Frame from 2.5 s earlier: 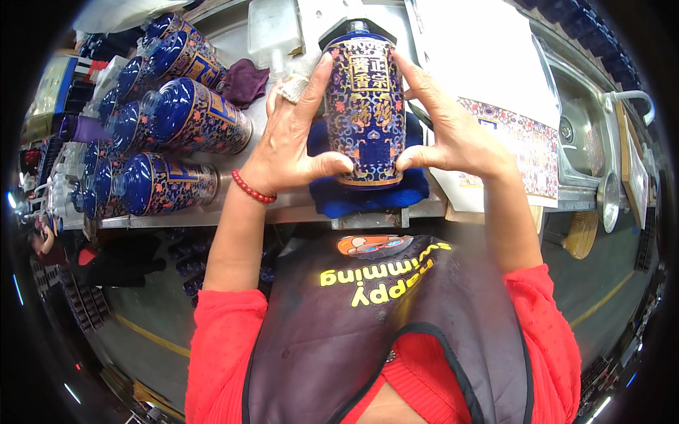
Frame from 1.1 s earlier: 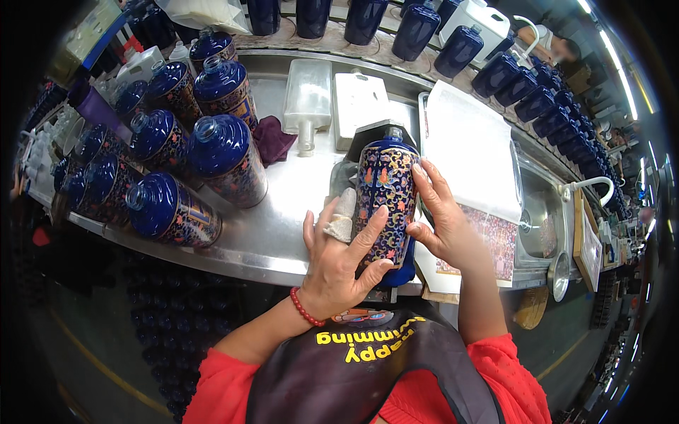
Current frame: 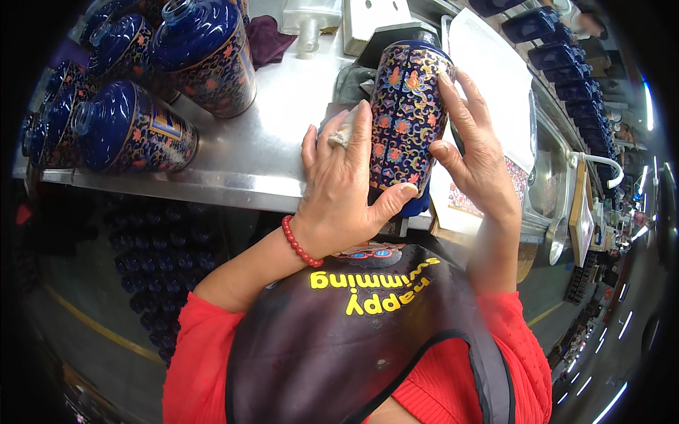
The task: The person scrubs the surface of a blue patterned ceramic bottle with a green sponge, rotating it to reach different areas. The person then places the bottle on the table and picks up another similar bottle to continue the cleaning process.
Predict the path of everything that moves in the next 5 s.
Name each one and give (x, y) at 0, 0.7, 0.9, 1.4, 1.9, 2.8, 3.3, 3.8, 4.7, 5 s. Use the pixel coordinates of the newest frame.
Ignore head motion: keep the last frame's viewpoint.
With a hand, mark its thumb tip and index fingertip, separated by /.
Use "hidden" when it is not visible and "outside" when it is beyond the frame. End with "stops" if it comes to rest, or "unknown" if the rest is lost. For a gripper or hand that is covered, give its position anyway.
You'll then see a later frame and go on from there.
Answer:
blue patterned ceramic bottle: (407, 119) (399, 115) (403, 117) (396, 111) (394, 110) (401, 113) (400, 116) (406, 111) (402, 115) (400, 114)
flat green scraper: hidden hidden (471, 132) (477, 167) (470, 164) hidden hidden hidden (471, 87) (453, 54)
left hand: (414, 197)/(358, 104) (371, 197)/(350, 107) (362, 189)/(354, 112) (361, 177)/(348, 112) (362, 172)/(350, 110) (411, 118)/(413, 64) (405, 100)/(394, 52) (413, 115)/(403, 65) (393, 72)/(397, 54) (390, 73)/(394, 59)
right hand: (422, 148)/(438, 80) (418, 147)/(435, 74) (433, 145)/(468, 70) (474, 160)/(486, 120) (465, 159)/(472, 128) (422, 119)/(431, 73) (421, 127)/(430, 75) unknown

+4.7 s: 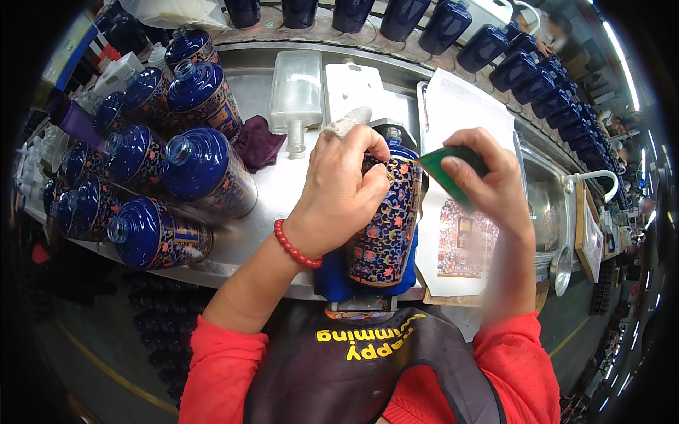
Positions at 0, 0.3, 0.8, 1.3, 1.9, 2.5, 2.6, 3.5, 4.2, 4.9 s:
flat green scraper: (452, 172) (432, 139) (427, 141) (428, 153) (425, 161) (439, 173) (437, 173) hidden hidden hidden
left hand: (375, 172)/(379, 151) (373, 172)/(376, 157) (366, 175)/(369, 151) (367, 183)/(378, 163) (360, 183)/(372, 166) (367, 186)/(372, 172) (367, 185)/(372, 172) (379, 154)/(366, 142) (382, 149)/(367, 136) (373, 150)/(358, 139)
right hand: (444, 164)/(450, 148) (414, 128)/(418, 108) (405, 140)/(406, 118) (408, 155)/(413, 134) (408, 164)/(410, 142) (432, 154)/(432, 147) (429, 154)/(428, 147) (443, 185)/(423, 154) (432, 192)/(408, 159) (416, 185)/(396, 155)

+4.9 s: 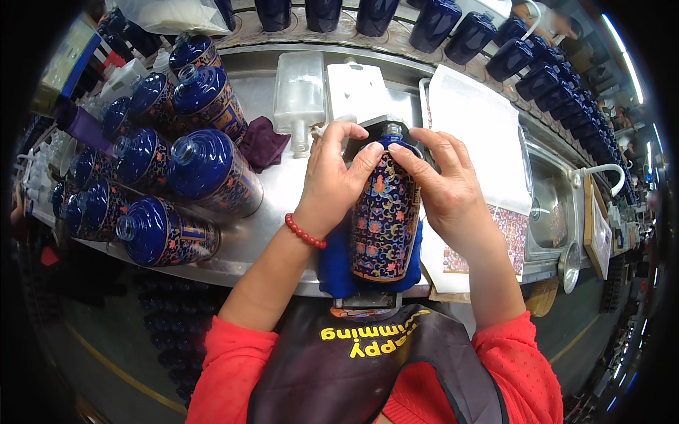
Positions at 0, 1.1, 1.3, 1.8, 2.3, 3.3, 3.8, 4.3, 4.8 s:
left hand: (374, 148)/(360, 137) (382, 144)/(367, 136) (384, 143)/(367, 131) (373, 145)/(362, 136) (378, 146)/(363, 132) (376, 139)/(367, 127) (389, 193)/(378, 149) (400, 200)/(386, 150) (397, 200)/(378, 146)
right hand: (418, 181)/(397, 151) (433, 187)/(408, 153) (433, 188)/(409, 152) (439, 192)/(413, 153) (438, 191)/(415, 152) (434, 193)/(414, 151) (435, 192)/(415, 155) stops

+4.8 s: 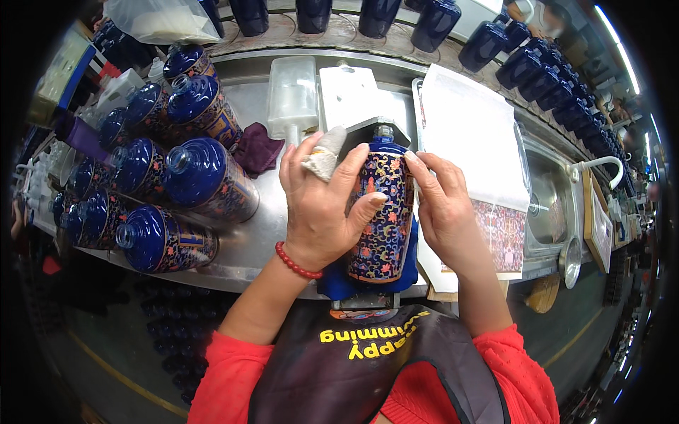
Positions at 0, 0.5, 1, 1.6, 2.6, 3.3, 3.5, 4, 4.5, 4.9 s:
left hand: (389, 201)/(368, 148) (383, 201)/(364, 150) (382, 203)/(362, 151) (385, 209)/(363, 154) (376, 277)/(350, 210) (379, 276)/(353, 210) (378, 277)/(354, 210) (376, 275)/(354, 209) (384, 296)/(358, 215) (380, 282)/(362, 212)

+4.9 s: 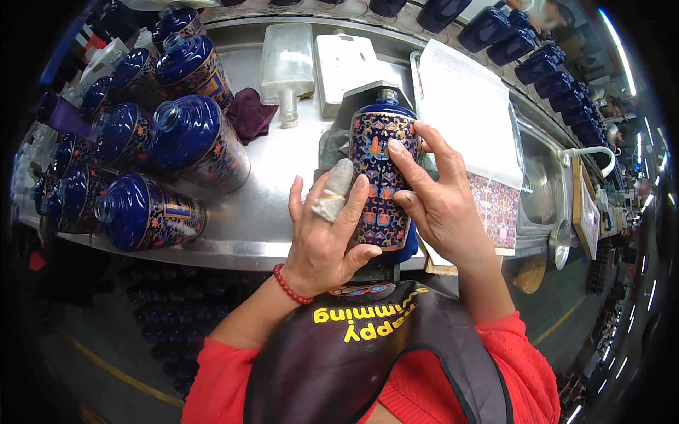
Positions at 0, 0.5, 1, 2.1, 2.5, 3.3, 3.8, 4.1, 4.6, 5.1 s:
flat green scraper: hidden hidden hidden hidden hidden hidden hidden (443, 189) (418, 201) (411, 201)
left hand: (383, 252)/(363, 178) (378, 234)/(351, 167) (371, 227)/(350, 166) (378, 163)/(358, 124) (371, 164)/(352, 125) (368, 165)/(350, 123) (373, 166)/(351, 123) (382, 170)/(354, 121) (378, 176)/(357, 120) (366, 180)/(367, 142)
right hand: (396, 192)/(391, 145) (396, 219)/(391, 170) (394, 218)/(393, 169) (394, 216)/(401, 162) (394, 213)/(404, 160) (398, 211)/(415, 154) (409, 201)/(427, 153) (432, 195)/(442, 169) (418, 205)/(422, 190) (417, 219)/(415, 193)

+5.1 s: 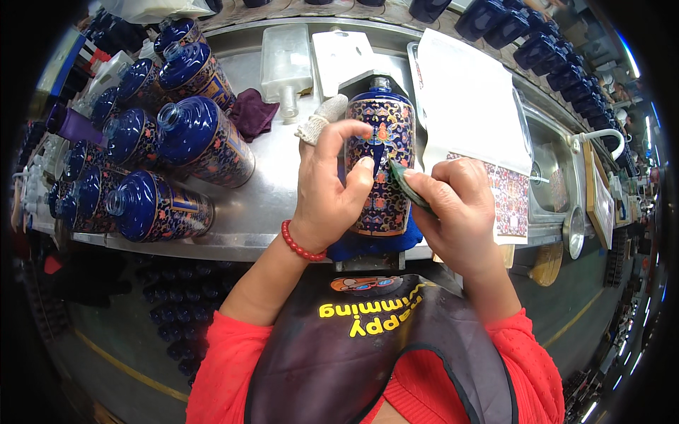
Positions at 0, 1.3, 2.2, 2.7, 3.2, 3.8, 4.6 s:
flat green scraper: (408, 185) (417, 161) (435, 151) (429, 159) (423, 159) (440, 165) hidden
left hand: (363, 167)/(362, 130) (366, 197)/(380, 178) (357, 194)/(357, 173) (352, 180)/(351, 164) (356, 186)/(354, 164) (406, 222)/(387, 161) (404, 221)/(358, 142)
right hand: (417, 205)/(410, 176) (426, 167)/(420, 154) (429, 141)/(425, 133) (422, 153)/(412, 141) (412, 154)/(406, 143) (438, 153)/(430, 137) (404, 193)/(403, 141)

